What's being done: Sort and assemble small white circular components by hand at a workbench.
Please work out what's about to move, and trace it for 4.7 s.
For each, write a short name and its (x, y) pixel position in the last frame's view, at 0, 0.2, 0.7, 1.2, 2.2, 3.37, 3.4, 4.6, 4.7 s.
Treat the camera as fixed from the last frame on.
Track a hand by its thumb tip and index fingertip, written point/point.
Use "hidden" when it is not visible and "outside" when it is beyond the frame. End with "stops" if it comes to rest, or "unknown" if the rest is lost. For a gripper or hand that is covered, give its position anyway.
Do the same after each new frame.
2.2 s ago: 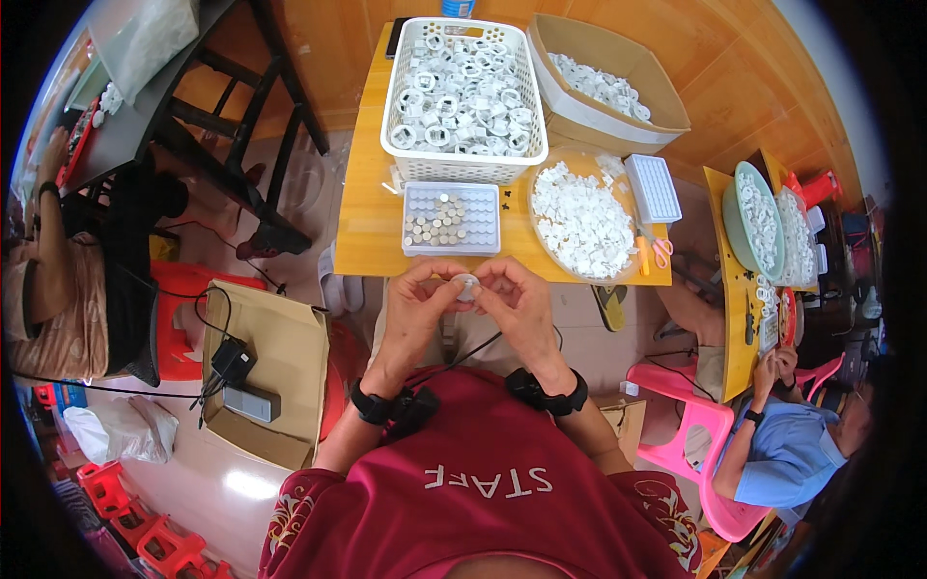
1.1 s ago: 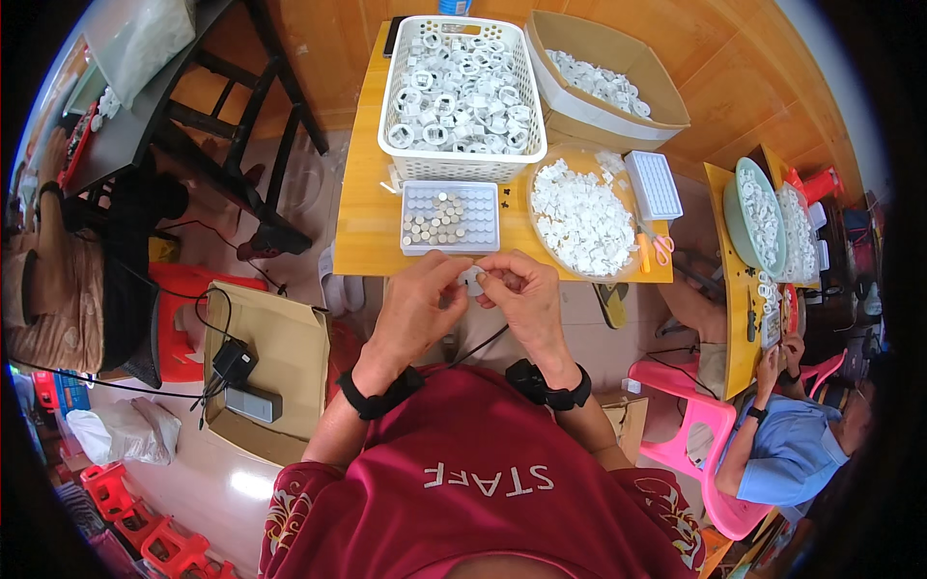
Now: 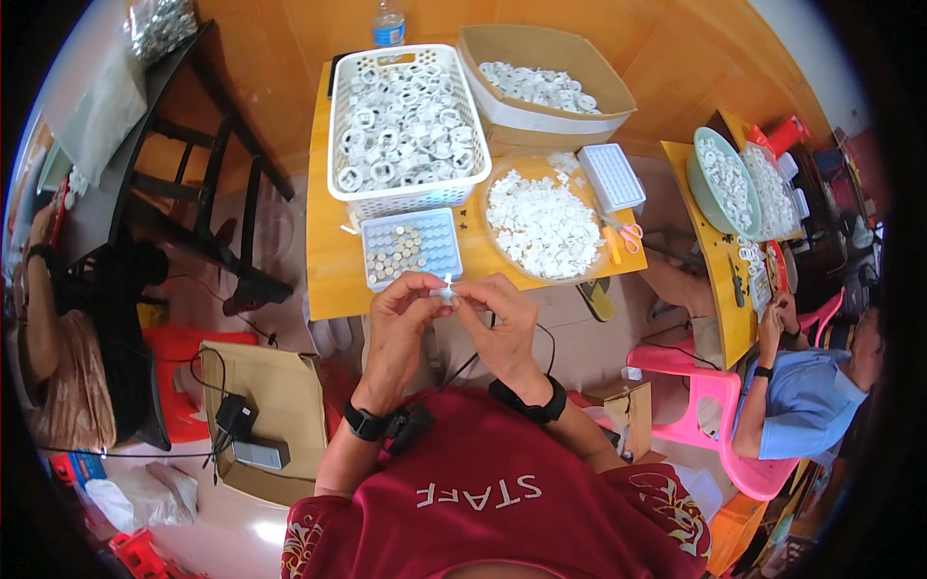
small white round plastic housing: (448, 295) (463, 292) (574, 148) hidden hidden hidden hidden hidden hidden
small white round plastic housing: hidden hidden hidden hidden (425, 159) (422, 224) (427, 227) (375, 299) (380, 300)
left hand: (441, 302)/(441, 285) (454, 300)/(456, 289) (451, 303)/(446, 271) (315, 569)/(481, 531) (322, 381)/(388, 388) outside outside (356, 301)/(368, 280) (360, 300)/(372, 280)
right hand: (461, 301)/(458, 288) (476, 302)/(476, 289) (587, 164)/(587, 150) (446, 161)/(440, 148) (436, 167)/(433, 157) (436, 242)/(432, 228) (440, 246)/(434, 232) (431, 264)/(430, 259) (431, 264)/(431, 259)

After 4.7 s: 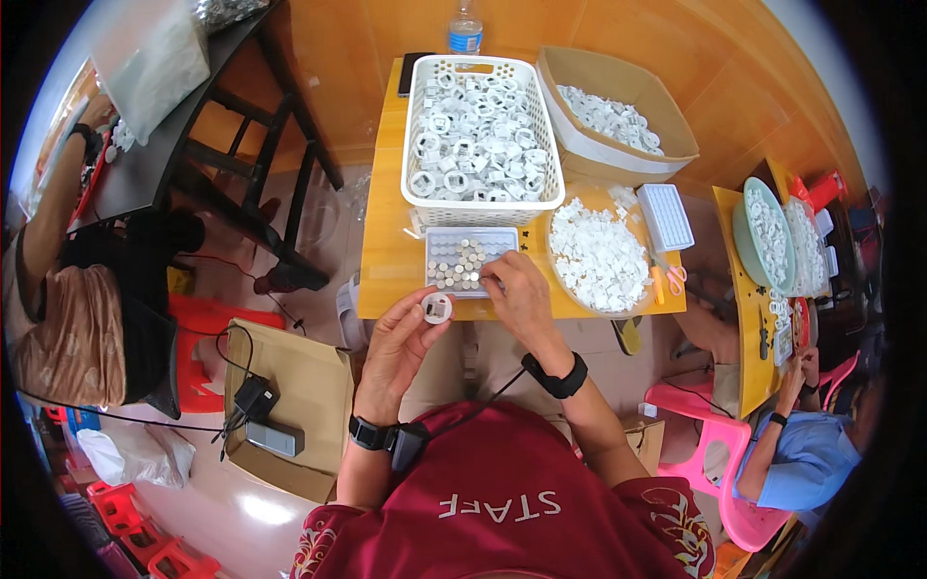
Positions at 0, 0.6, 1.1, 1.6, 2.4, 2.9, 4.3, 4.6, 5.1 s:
small white round plastic housing: (436, 308) (465, 310) (473, 314) (473, 313) (449, 308) (464, 310) (499, 331) (504, 331) (495, 331)
left hand: (417, 306)/(430, 287) (449, 313)/(456, 290) (462, 320)/(467, 298) (455, 315)/(464, 294) (430, 311)/(437, 288) (447, 313)/(455, 291) (486, 336)/(494, 314) (492, 335)/(498, 316) (481, 333)/(490, 312)
right hand: (488, 279)/(489, 274) (479, 313)/(479, 304) (489, 319)/(489, 311) (512, 316)/(511, 303) (479, 281)/(483, 276) (492, 298)/(496, 290) (506, 328)/(511, 321) (512, 329)/(513, 321) (548, 304)/(546, 293)

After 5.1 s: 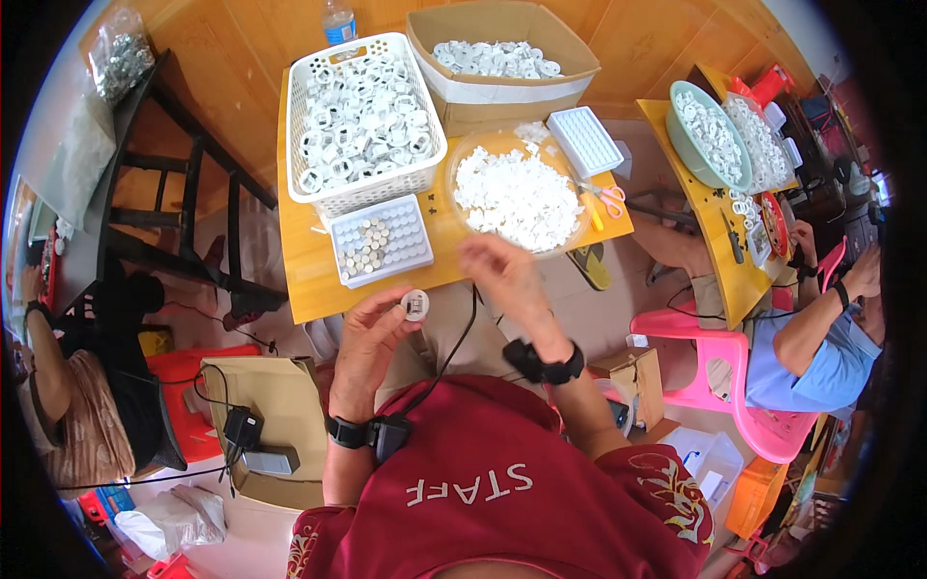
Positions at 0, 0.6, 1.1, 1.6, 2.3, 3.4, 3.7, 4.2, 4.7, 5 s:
small white plastic cover: hidden (504, 226) (497, 233) (419, 310) (420, 311) (421, 315) hidden hidden hidden hidden
left hand: (399, 310)/(405, 288) (388, 310)/(394, 288) (395, 309)/(402, 289) (402, 311)/(408, 288) (405, 313)/(410, 290) (409, 312)/(414, 292) (410, 308)/(409, 292) stops
right hand: (466, 264)/(462, 252) (506, 235)/(506, 221) (495, 239)/(495, 233) (435, 307)/(431, 296) (434, 309)/(429, 300) (434, 308)/(427, 302) (427, 311)/(424, 292) (426, 303)/(426, 296) (423, 300)/(427, 299) (423, 302)/(429, 303)

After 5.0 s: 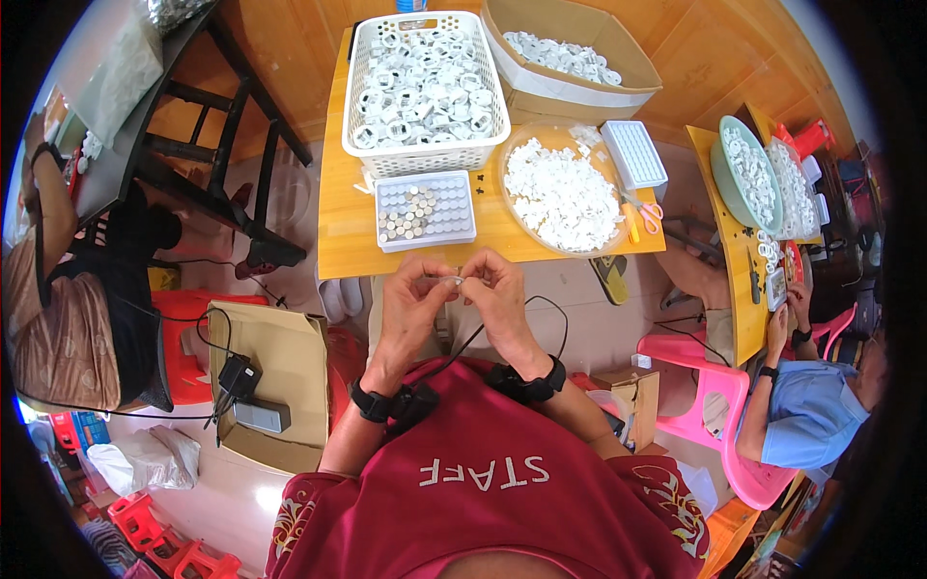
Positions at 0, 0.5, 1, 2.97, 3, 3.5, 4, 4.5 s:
left hand: (451, 282)/(451, 273) (448, 280)/(449, 269) (455, 285)/(457, 271) (446, 280)/(444, 267) (446, 281)/(444, 267) (429, 261)/(440, 251) (446, 278)/(446, 255) (448, 276)/(447, 251)
right hand: (458, 277)/(464, 280) (459, 280)/(463, 277) (464, 281)/(465, 276) (454, 279)/(454, 274) (453, 280)/(453, 275) (468, 268)/(467, 260) unknown

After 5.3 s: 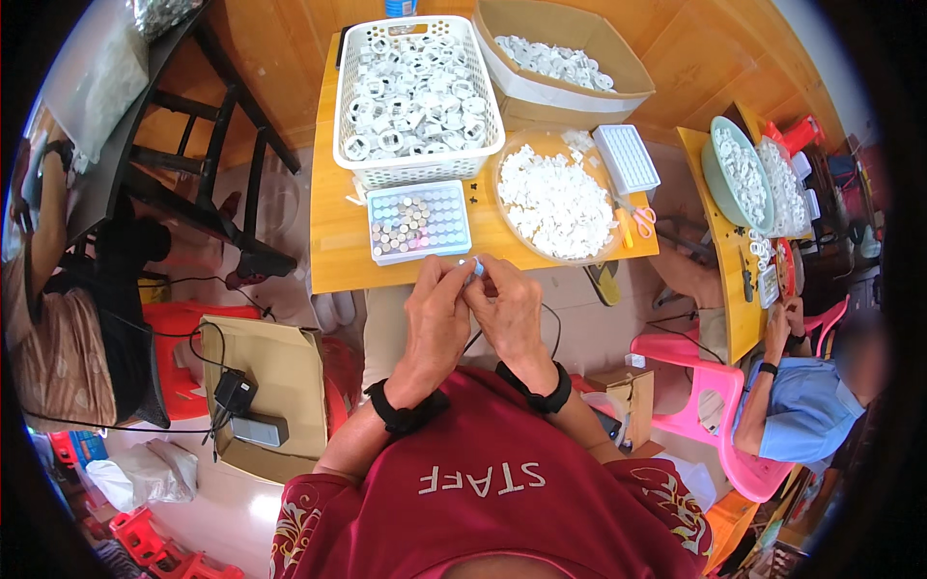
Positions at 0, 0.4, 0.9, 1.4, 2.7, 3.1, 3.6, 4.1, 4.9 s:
small white round plastic housing: (471, 268) (467, 273) (452, 282) hidden hidden hidden hidden hidden hidden
small white round plastic housing: hidden hidden hidden hidden (436, 264) (454, 290) (447, 296) (395, 282) (409, 281)
left hand: (463, 289)/(472, 262) (458, 284)/(462, 263) (447, 284)/(450, 275) (367, 258)/(363, 250) (423, 271)/(440, 246) (441, 294)/(450, 270) (428, 296)/(443, 277) (374, 281)/(390, 268) (392, 279)/(403, 267)
right hand: (476, 278)/(479, 259) (475, 283)/(474, 264) (468, 290)/(467, 275) (595, 77)/(599, 57) (461, 281)/(447, 263) (458, 311)/(458, 263) (447, 315)/(454, 278) (430, 235)/(426, 226) (425, 279)/(424, 271)

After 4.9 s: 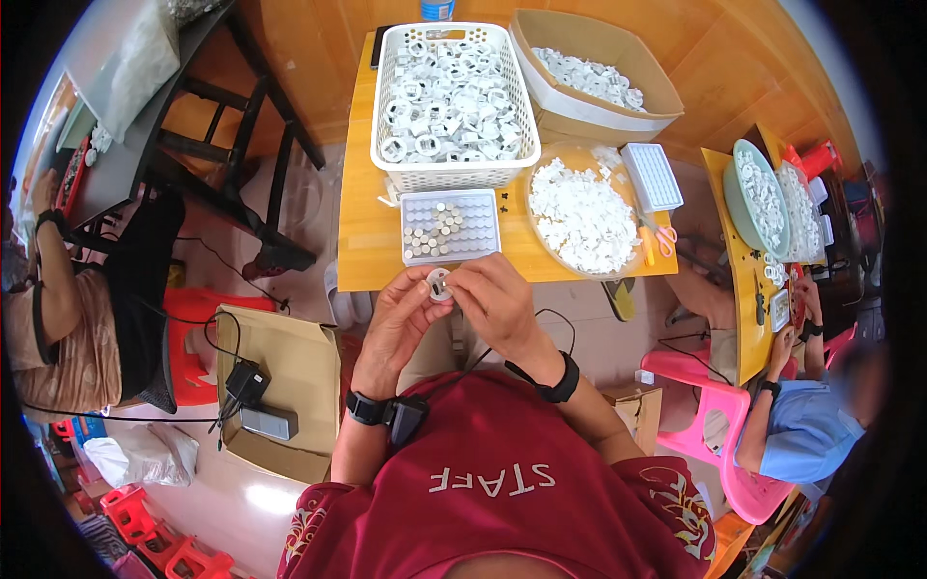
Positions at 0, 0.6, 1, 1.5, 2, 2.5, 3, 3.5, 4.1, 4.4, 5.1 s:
small white round plastic housing: (439, 285) (443, 292) (448, 299) (447, 294) (446, 295) (439, 294) (436, 290) (445, 293) (451, 298) (452, 300) (466, 304)
left hand: (422, 282)/(433, 270) (431, 290)/(438, 277) (437, 296)/(444, 284) (429, 288)/(443, 279) (432, 291)/(442, 283) (424, 288)/(437, 282) (418, 284)/(431, 277) (430, 285)/(443, 278) (437, 290)/(448, 282) (440, 294)/(449, 287) (458, 297)/(466, 292)
right hand: (455, 285)/(456, 276) (458, 292)/(452, 285) (465, 296)/(462, 292) (463, 295)/(464, 287) (462, 295)/(460, 290) (466, 241)/(467, 239) (458, 236)/(455, 230) (462, 291)/(461, 286) (468, 303)/(465, 296) (467, 301)/(466, 294) (474, 302)/(476, 298)

